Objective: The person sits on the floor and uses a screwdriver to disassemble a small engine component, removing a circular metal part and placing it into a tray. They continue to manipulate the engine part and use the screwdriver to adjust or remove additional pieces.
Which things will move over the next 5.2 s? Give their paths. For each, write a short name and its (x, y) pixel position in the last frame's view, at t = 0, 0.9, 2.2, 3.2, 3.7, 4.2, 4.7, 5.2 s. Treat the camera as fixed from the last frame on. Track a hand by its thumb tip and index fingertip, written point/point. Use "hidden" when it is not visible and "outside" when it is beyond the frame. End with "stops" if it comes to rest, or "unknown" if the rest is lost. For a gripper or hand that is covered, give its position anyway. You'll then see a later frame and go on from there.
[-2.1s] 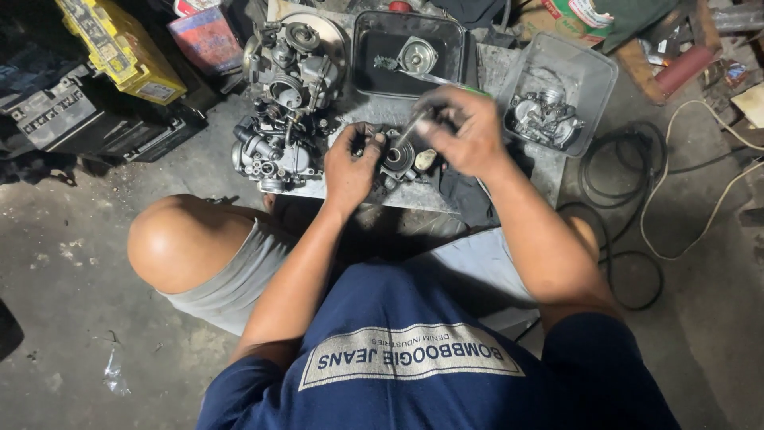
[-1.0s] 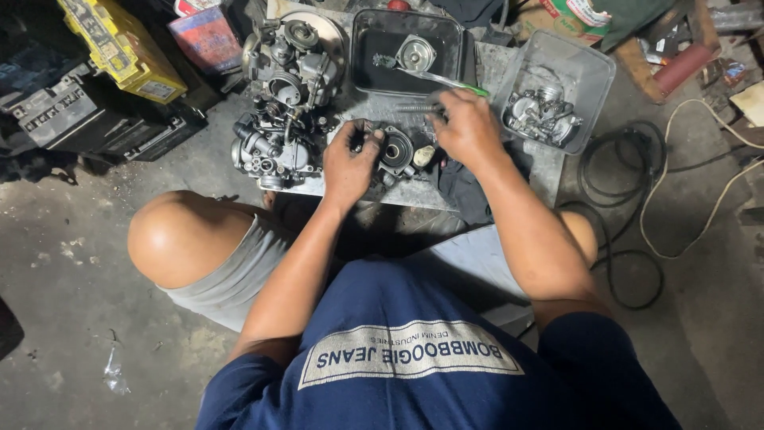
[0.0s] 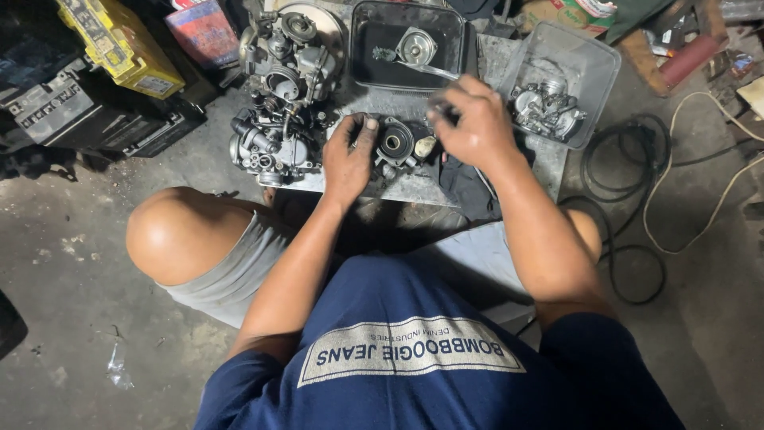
round black diaphragm with slide and needle: (395, 141) (393, 139) (434, 95) (505, 39) (419, 92) (376, 96) (358, 100) (350, 95)
right hand: (436, 111)/(433, 104) (396, 174)/(404, 152) (417, 111)/(436, 91) (513, 65)/(534, 41) (431, 97)/(434, 76) (388, 108)/(382, 88) (373, 100)/(374, 90) (362, 92)/(361, 84)

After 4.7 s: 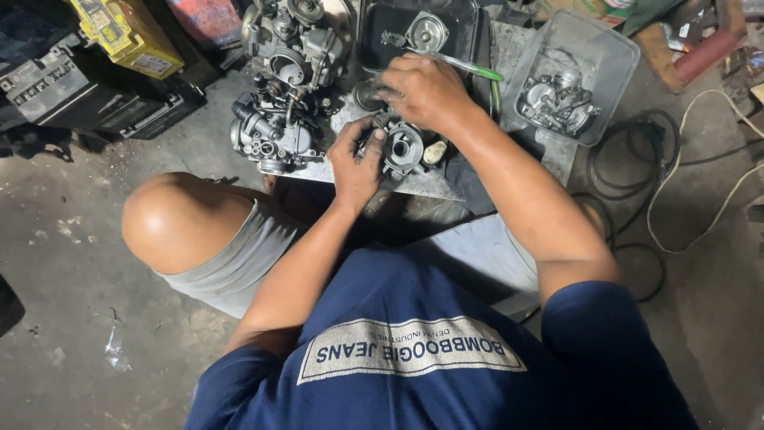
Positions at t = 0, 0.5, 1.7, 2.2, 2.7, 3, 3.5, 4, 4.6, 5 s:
metal carburetor body: (398, 149) (397, 147) (401, 147) (401, 144) (403, 134) (403, 136) (406, 153) stops
small cylindrical valve with cream cap: (434, 152) (434, 152) (434, 152) (438, 146) (439, 134) (442, 137) (437, 136) (433, 135) (423, 137) (427, 138)
left hand: (381, 135)/(374, 121) (383, 133)/(376, 122) (384, 124)/(381, 121) (376, 123)/(381, 117) (380, 132)/(379, 109) (393, 136)/(374, 104) (389, 121)/(365, 117) (386, 128)/(369, 120) (378, 138)/(377, 120) (380, 144)/(370, 118)
right hand: (385, 96)/(386, 86) (373, 86)/(373, 78) (454, 126)/(451, 115) (427, 153)/(428, 127) (430, 154)/(431, 118) (434, 144)/(435, 123) (432, 140)/(432, 126) (429, 140)/(429, 126) (434, 130)/(427, 120) (472, 106)/(475, 123)

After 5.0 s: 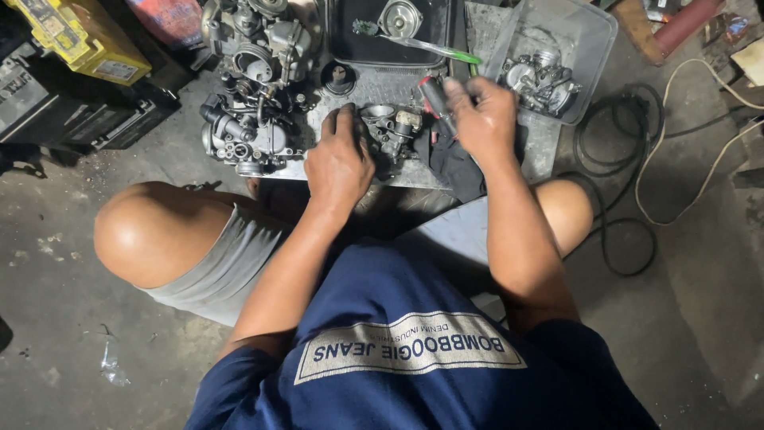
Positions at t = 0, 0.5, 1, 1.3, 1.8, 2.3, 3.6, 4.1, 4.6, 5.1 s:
metal carburetor body: (383, 137) (386, 135) (382, 135) (382, 137) (386, 137) (386, 129) stops
small cylindrical valve with cream cap: (406, 123) (408, 124) (409, 126) (406, 125) (402, 121) hidden hidden hidden hidden (399, 107)
left hand: (359, 132)/(347, 105) (371, 133)/(351, 105) (411, 153)/(392, 100) (417, 143)/(388, 98) (413, 140)/(389, 105) (407, 132)/(386, 107) stops
right hand: (451, 86)/(455, 104) (456, 104)/(459, 85) (439, 110)/(434, 90) (426, 109)/(419, 103) (397, 118)/(400, 112) (396, 110)/(399, 105) (400, 104)/(403, 104) (401, 106)/(394, 105) (396, 108)/(400, 105) (397, 109)/(408, 106)

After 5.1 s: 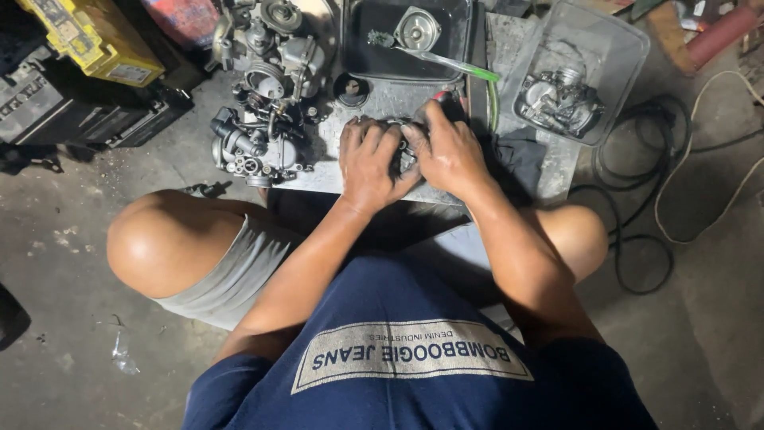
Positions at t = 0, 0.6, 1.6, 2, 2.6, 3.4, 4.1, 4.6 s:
small cylindrical valve with cream cap: (412, 129) (418, 137) (422, 109) (415, 106) (399, 102) (385, 102) (381, 94) (381, 94)
right hand: (410, 131)/(422, 126) (409, 142)/(418, 127) (430, 106)/(435, 95) (417, 127)/(422, 99) (411, 111)/(409, 93) (410, 109)/(402, 107) (410, 107)/(392, 99) (426, 88)/(421, 76)

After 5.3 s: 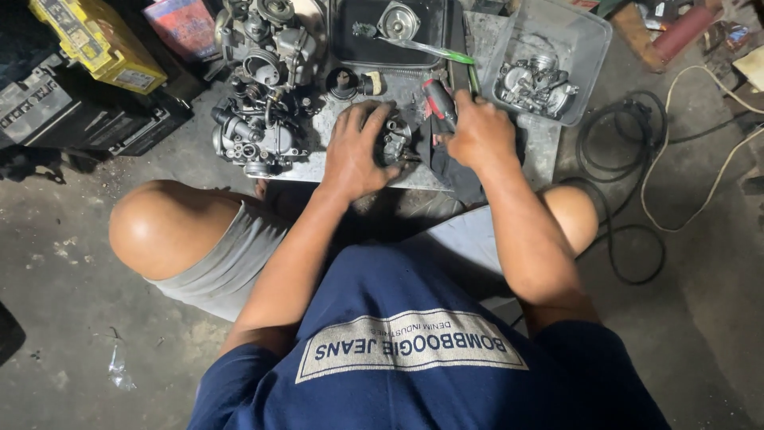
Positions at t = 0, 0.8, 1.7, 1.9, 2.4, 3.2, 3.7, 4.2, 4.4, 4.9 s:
metal carburetor body: (393, 136) (385, 128) (384, 127) (384, 127) (374, 124) stops
red and black screwdriver: (443, 105) (489, 61) (453, 81) (468, 75) (467, 84) (429, 107) (425, 112) (409, 105) (405, 109) (412, 121)
left hand: (398, 172)/(389, 107) (404, 146)/(372, 100) (402, 141)/(368, 101) (403, 138)/(364, 101) (390, 133)/(348, 101) (390, 137)/(349, 103) (390, 137)/(352, 103) (391, 136)/(351, 104) (390, 136)/(351, 106) (395, 135)/(354, 110)
right hand: (447, 139)/(461, 109) (473, 86)/(503, 52) (438, 96)/(458, 75) (452, 87)/(485, 58) (443, 98)/(471, 70) (414, 121)/(430, 98) (403, 121)/(464, 31) (428, 88)/(414, 88) (430, 97)/(413, 96) (431, 107)/(416, 126)

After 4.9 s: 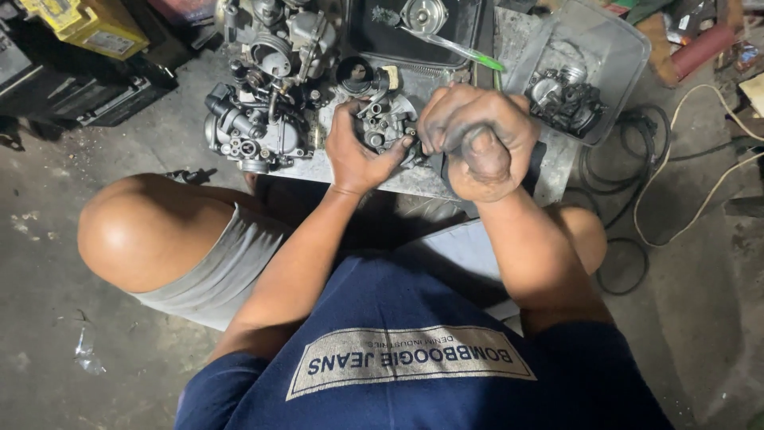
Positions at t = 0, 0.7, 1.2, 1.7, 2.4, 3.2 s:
red and black screwdriver: (451, 147) (451, 127) (455, 128) (445, 124) stops
right hand: (481, 139)/(451, 149) (424, 148)/(447, 82) (422, 144)/(465, 80) (420, 139)/(458, 83) (450, 139)/(466, 77) (424, 127)/(465, 79)

